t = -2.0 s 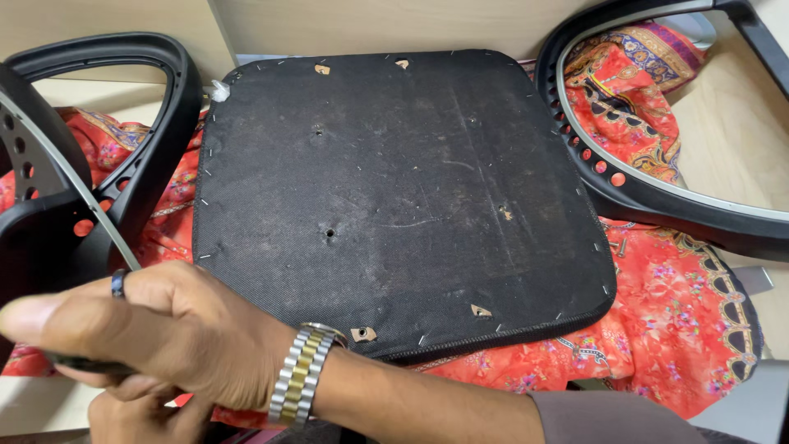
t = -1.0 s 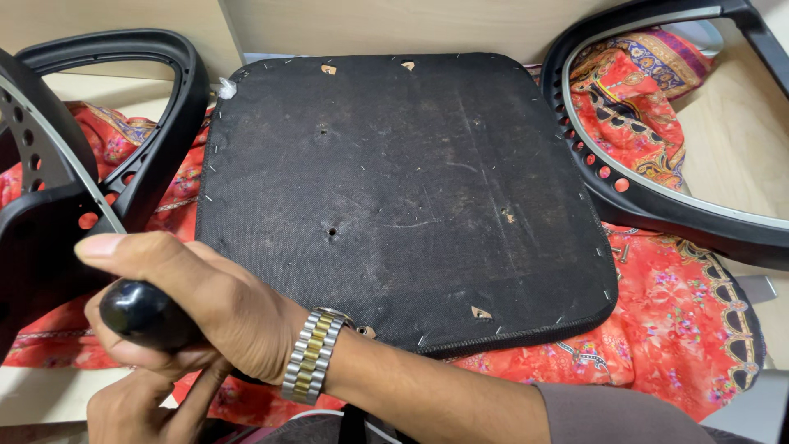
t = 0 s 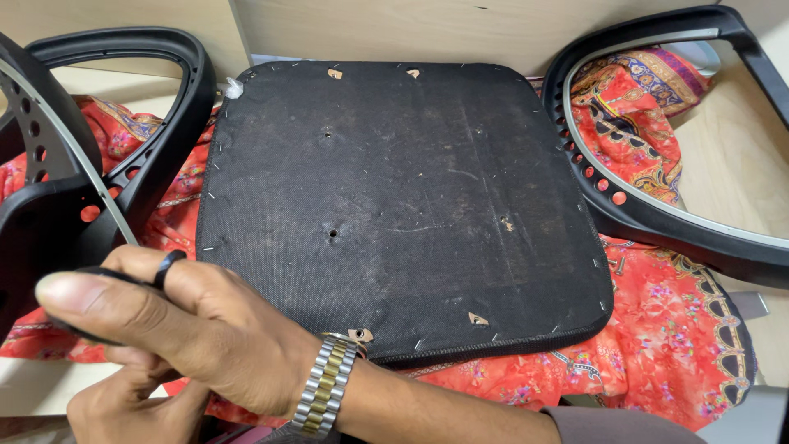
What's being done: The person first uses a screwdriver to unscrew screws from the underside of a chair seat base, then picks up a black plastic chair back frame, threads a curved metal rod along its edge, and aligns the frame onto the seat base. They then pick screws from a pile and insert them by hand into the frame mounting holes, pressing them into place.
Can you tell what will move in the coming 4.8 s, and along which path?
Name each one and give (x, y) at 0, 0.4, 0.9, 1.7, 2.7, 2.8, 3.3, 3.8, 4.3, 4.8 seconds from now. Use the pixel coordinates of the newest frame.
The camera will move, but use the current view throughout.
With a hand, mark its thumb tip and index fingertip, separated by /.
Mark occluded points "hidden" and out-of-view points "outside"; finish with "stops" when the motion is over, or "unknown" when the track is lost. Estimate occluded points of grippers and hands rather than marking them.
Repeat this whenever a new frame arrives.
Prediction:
black-handled screwdriver: (105, 308) (160, 317) (116, 299) (94, 316) (124, 293) (128, 336) (99, 351) (142, 329) (109, 318) (127, 319)
left hand: (207, 367)/(188, 344) (219, 370)/(205, 356) (219, 361)/(196, 335) (209, 363)/(187, 346) (212, 368)/(196, 345) (220, 362)/(199, 344) (208, 367)/(183, 345) (215, 369)/(211, 347) (211, 362)/(188, 343) (215, 366)/(203, 340)
right hand: (83, 281)/(127, 353) (148, 245)/(187, 367) (64, 251)/(132, 329) (84, 251)/(101, 309) (71, 284)/(112, 340) (87, 271)/(148, 346) (49, 293)/(110, 382) (98, 264)/(175, 356) (61, 270)/(106, 342) (87, 254)/(137, 336)

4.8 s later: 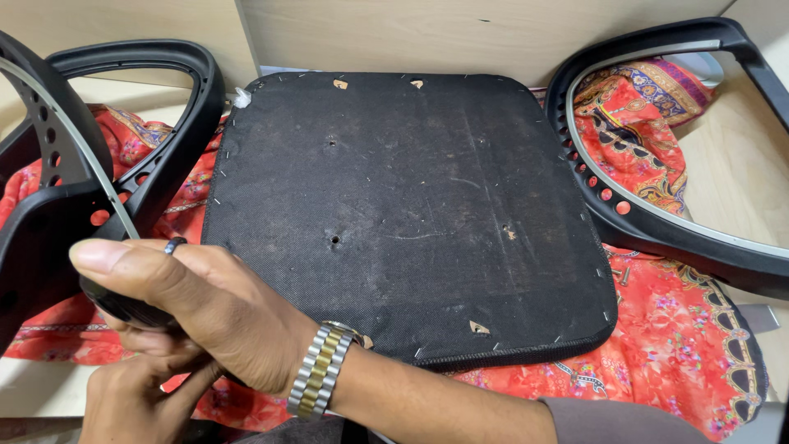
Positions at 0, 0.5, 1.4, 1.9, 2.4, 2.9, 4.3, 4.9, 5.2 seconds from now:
black-handled screwdriver: (133, 308) (86, 284) (97, 266) (106, 271) (116, 284) (110, 281) (110, 274) (113, 307) (156, 276)
left hand: (217, 364)/(207, 338) (209, 359)/(194, 336) (207, 363)/(184, 330) (205, 356)/(186, 337) (206, 359)/(173, 330) (183, 369)/(186, 341) (197, 367)/(197, 341) (200, 357)/(179, 302) (207, 364)/(181, 356)
right hand: (97, 244)/(142, 327) (89, 231)/(104, 291) (129, 252)/(127, 306) (153, 322)/(152, 265) (148, 343)/(148, 282) (145, 339)/(142, 271) (151, 328)/(139, 262) (104, 371)/(132, 300) (143, 345)/(170, 297)

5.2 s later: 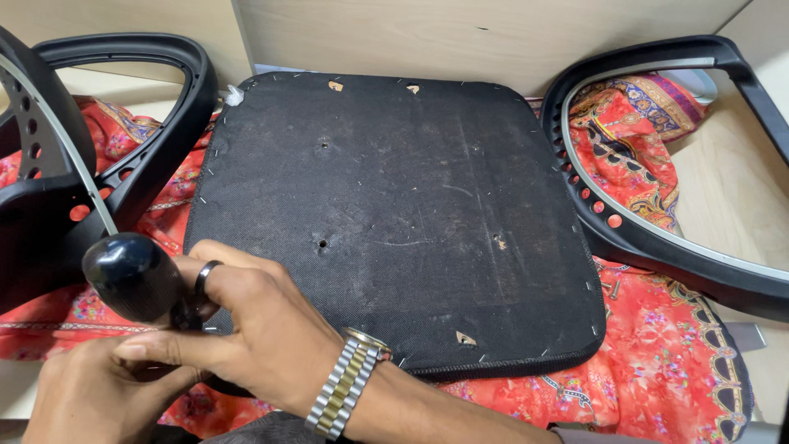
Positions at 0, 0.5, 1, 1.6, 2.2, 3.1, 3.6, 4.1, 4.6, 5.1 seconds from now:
black-handled screwdriver: (145, 286) (109, 288) (109, 274) (118, 296) (91, 314) (132, 263) (138, 279) (169, 254) (111, 290) (125, 277)
left hand: (195, 372)/(169, 364) (183, 372)/(173, 348) (198, 367)/(179, 354) (188, 374)/(171, 334) (192, 367)/(178, 325) (205, 376)/(191, 359) (195, 364)/(187, 336) (207, 365)/(188, 354) (187, 364)/(172, 343) (191, 369)/(180, 355)
right hand: (129, 357)/(159, 307) (133, 351)/(116, 276) (125, 341)/(140, 290) (111, 370)/(127, 309) (111, 380)/(135, 325) (144, 313)/(134, 251) (89, 336)/(161, 325) (139, 318)/(178, 303) (118, 355)/(147, 322) (114, 344)/(145, 319)

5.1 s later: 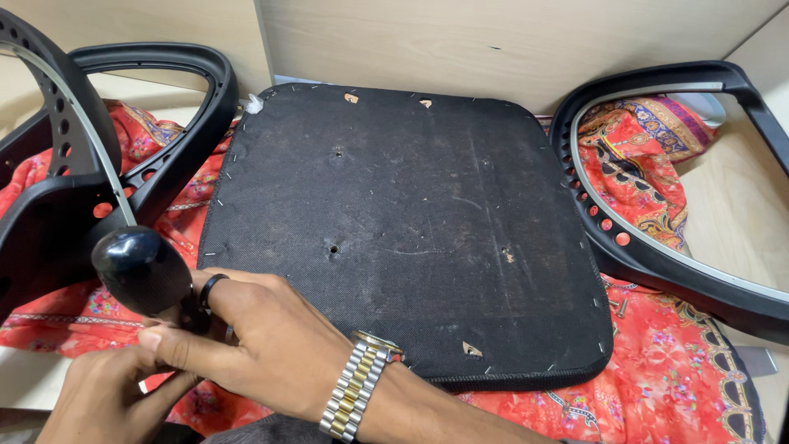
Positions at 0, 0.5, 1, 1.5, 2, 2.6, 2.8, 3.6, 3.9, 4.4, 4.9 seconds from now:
black-handled screwdriver: (150, 279) (145, 287) (149, 281) (180, 266) (182, 266) (188, 291) (176, 289) (123, 313) (134, 308) (145, 298) (153, 283)
left hand: (200, 372)/(190, 358) (204, 374)/(186, 353) (196, 363)/(188, 334) (195, 376)/(198, 356) (209, 378)/(196, 349) (191, 389)/(212, 345) (178, 382)/(180, 335) (182, 370)/(176, 346) (184, 370)/(176, 348) (196, 381)/(190, 358) (189, 371)/(179, 348)
right hand: (139, 344)/(165, 320) (147, 349)/(163, 327) (160, 353)/(173, 328) (162, 342)/(175, 323) (170, 344)/(182, 325) (160, 346)/(215, 363) (162, 346)/(199, 341) (130, 367)/(158, 352) (136, 366)/(179, 363) (144, 359)/(181, 350) (147, 351)/(174, 336)

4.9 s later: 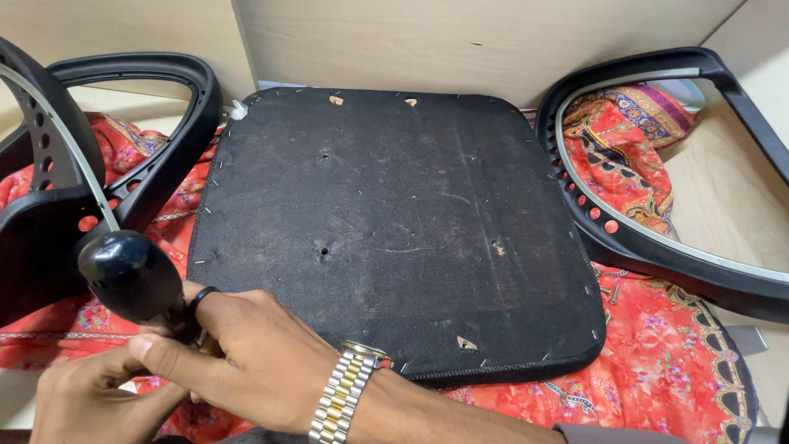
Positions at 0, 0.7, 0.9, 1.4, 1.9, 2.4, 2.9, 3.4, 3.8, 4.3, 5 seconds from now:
black-handled screwdriver: (139, 284) (154, 274) (155, 271) (165, 265) (126, 286) (148, 280) (145, 273) (150, 272) (161, 268) (163, 270) (107, 316)
left hand: (183, 376)/(172, 354) (188, 383)/(181, 365) (185, 384)/(194, 367) (189, 373)/(184, 350) (169, 378)/(182, 354) (183, 380)/(184, 347) (188, 376)/(166, 353) (189, 370)/(170, 353) (192, 386)/(197, 356) (188, 381)/(182, 350) (180, 381)/(174, 350)
right hand: (135, 351)/(164, 337) (140, 346)/(166, 335) (137, 341)/(167, 338) (145, 332)/(173, 329) (116, 355)/(174, 340) (114, 345)/(171, 342) (115, 339)/(166, 333) (137, 347)/(165, 333) (151, 337)/(178, 329) (147, 337)/(173, 332) (130, 375)/(159, 357)

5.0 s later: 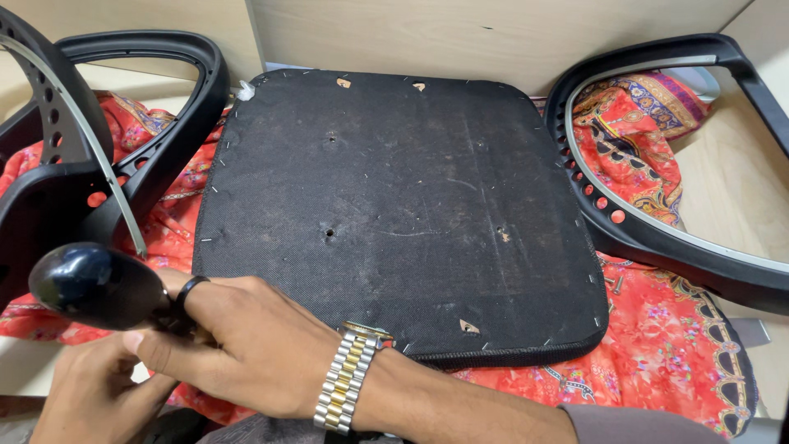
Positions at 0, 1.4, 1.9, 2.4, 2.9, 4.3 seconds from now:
black-handled screwdriver: (111, 290) (137, 272) (112, 285) (148, 253) (141, 262) (116, 302)
right hand: (133, 347)/(163, 333) (144, 334)/(167, 318) (139, 345)/(164, 335) (153, 323)/(168, 310) (146, 330)/(158, 310) (136, 354)/(153, 316)

